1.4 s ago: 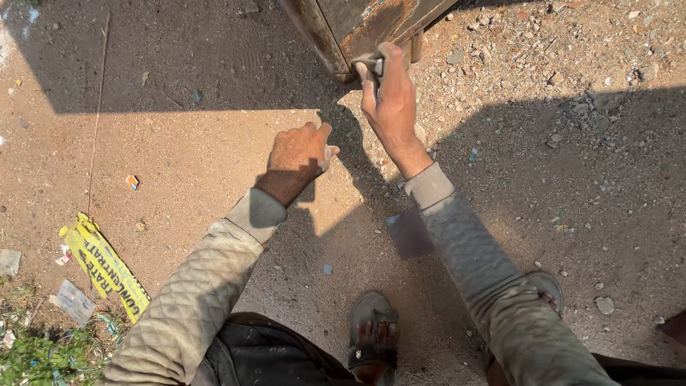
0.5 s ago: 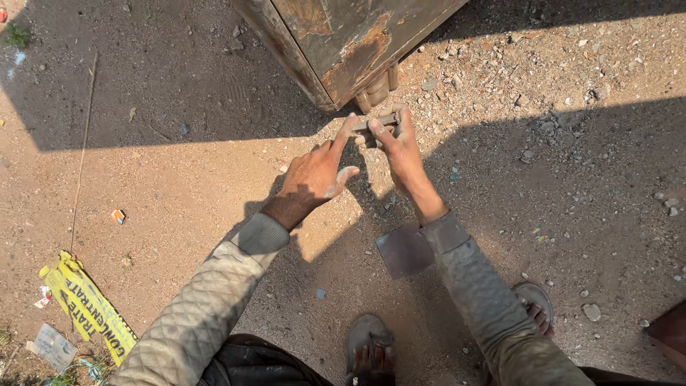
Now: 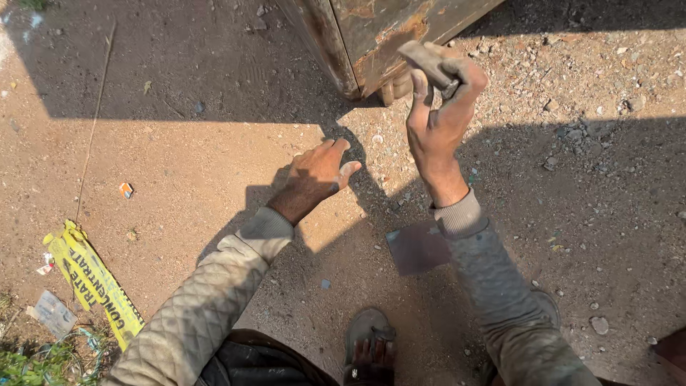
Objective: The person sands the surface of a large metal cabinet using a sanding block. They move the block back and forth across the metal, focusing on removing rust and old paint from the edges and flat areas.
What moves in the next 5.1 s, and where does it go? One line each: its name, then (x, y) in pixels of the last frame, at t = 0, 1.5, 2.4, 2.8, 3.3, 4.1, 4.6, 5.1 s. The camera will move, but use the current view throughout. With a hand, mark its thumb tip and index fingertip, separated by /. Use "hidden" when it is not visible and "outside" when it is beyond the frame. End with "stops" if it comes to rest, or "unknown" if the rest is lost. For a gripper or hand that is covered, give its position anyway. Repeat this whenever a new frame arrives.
small grey wedge-shaped sanding block: (427, 64) (368, 66) (416, 54) (408, 3) outside outside outside outside
left hand: (354, 167)/(340, 148) (350, 175)/(334, 156) (354, 184)/(340, 166) (356, 182)/(343, 160) (354, 179)/(340, 156) (355, 180)/(340, 159) stops
right hand: (395, 69)/(416, 54) (369, 56)/(386, 40) (394, 40)/(412, 28) (401, 14)/outside (419, 7)/outside (432, 4)/outside outside (416, 17)/(440, 2)

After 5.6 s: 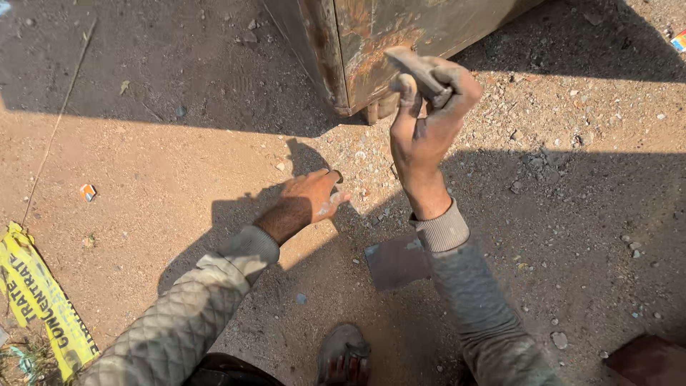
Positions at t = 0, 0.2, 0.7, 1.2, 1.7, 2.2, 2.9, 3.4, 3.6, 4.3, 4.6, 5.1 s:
small grey wedge-shaped sanding block: (418, 74) (401, 62) (389, 69) (495, 66) (500, 73) (514, 58) (413, 101) (511, 73) (496, 78) (475, 55) (469, 80) (459, 105)
left hand: (346, 198)/(334, 182) (348, 200)/(335, 185) (344, 196)/(333, 176) (342, 201)/(328, 179) (354, 201)/(343, 172) (384, 263)/(367, 223) (411, 270)/(389, 225) (405, 270)/(380, 232) (408, 273)/(386, 226) (404, 273)/(383, 227) (412, 270)/(384, 228) (417, 280)/(390, 237)
right hand: (379, 80)/(401, 64) (388, 63)/(410, 44) (397, 61)/(417, 44) (463, 72)/(476, 72) (478, 69)/(485, 72) (504, 56)/(509, 61) (451, 79)/(459, 83) (485, 73)/(498, 71) (468, 72)/(479, 69) (486, 52)/(505, 49) (459, 76)/(474, 72) (445, 84)/(459, 82)

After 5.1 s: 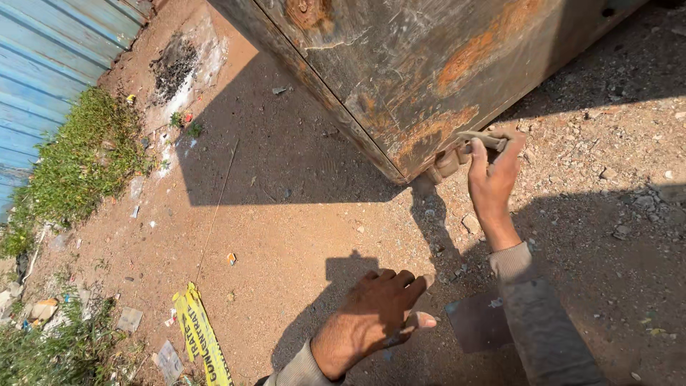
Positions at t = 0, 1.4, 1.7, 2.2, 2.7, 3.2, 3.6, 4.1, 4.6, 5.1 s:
small grey wedge-shaped sanding block: (483, 140) (595, 66) (568, 66) (594, 51) (588, 57) (587, 48) (552, 94) (583, 65) outside (632, 72)
left hand: (443, 323)/(425, 279) (436, 298)/(427, 259) (449, 284)/(436, 248) (473, 49)/outside (483, 52)/outside (441, 69)/outside (470, 55)/outside (488, 25)/outside (527, 38)/outside (512, 42)/outside
right hand: (463, 124)/(477, 120) (600, 62)/(603, 66) (606, 50)/(608, 58) (570, 59)/(572, 61) (595, 53)/(607, 52) (596, 49)/(607, 44) (553, 82)/(563, 72) (611, 69)/(621, 72) (659, 53)/(664, 60) (612, 64)/(618, 69)

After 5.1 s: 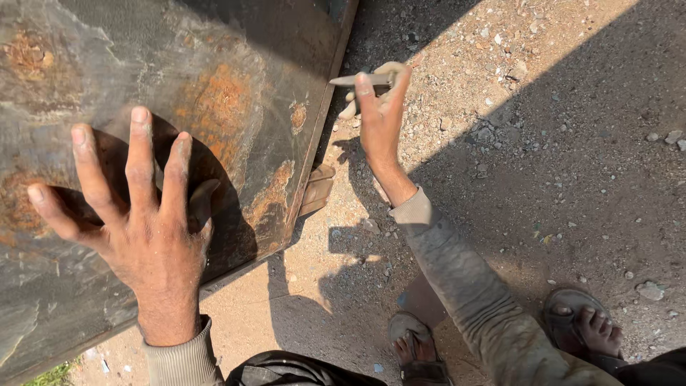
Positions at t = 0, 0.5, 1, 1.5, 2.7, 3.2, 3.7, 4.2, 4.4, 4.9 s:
small grey wedge-shaped sanding block: (363, 80) (341, 83) (377, 113) (490, 97) (312, 208) (308, 216) (299, 222) (303, 225) (306, 214) (309, 219)
left hand: (195, 191)/(179, 154) (185, 187)/(183, 155) (179, 175)/(186, 147) (332, 223)/(326, 183) (302, 348)/(298, 299) (333, 382)/(335, 338) outside/(337, 372) outside/(335, 367) outside/(337, 362) outside/(340, 358)
right hand: (338, 89)/(353, 81) (315, 95)/(327, 85) (368, 112)/(382, 104) (485, 98)/(499, 89) (317, 200)/(333, 192) (317, 224)/(328, 215) (312, 217)/(326, 206) stops

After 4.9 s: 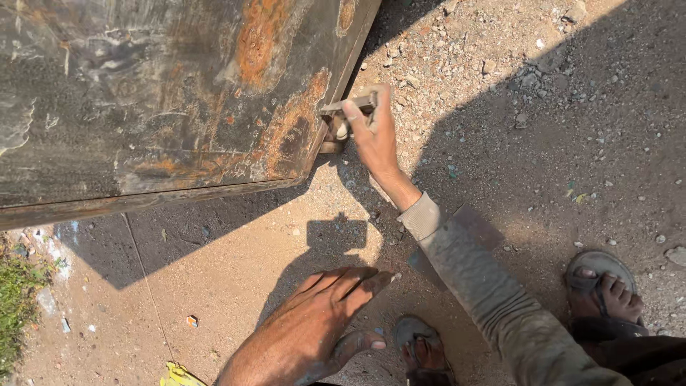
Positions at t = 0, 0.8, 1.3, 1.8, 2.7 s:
small grey wedge-shaped sanding block: (348, 106) (338, 139) (363, 66) (373, 41) (393, 41)
left hand: (381, 335)/(384, 266) (373, 315)/(373, 250) (379, 308)/(368, 250) (376, 312)/(371, 251) (371, 302)/(367, 246)
right hand: (357, 96)/(369, 90) (340, 142)/(349, 133) (382, 49)/(397, 44) (389, 31)/(407, 22) (371, 66)/(379, 51)

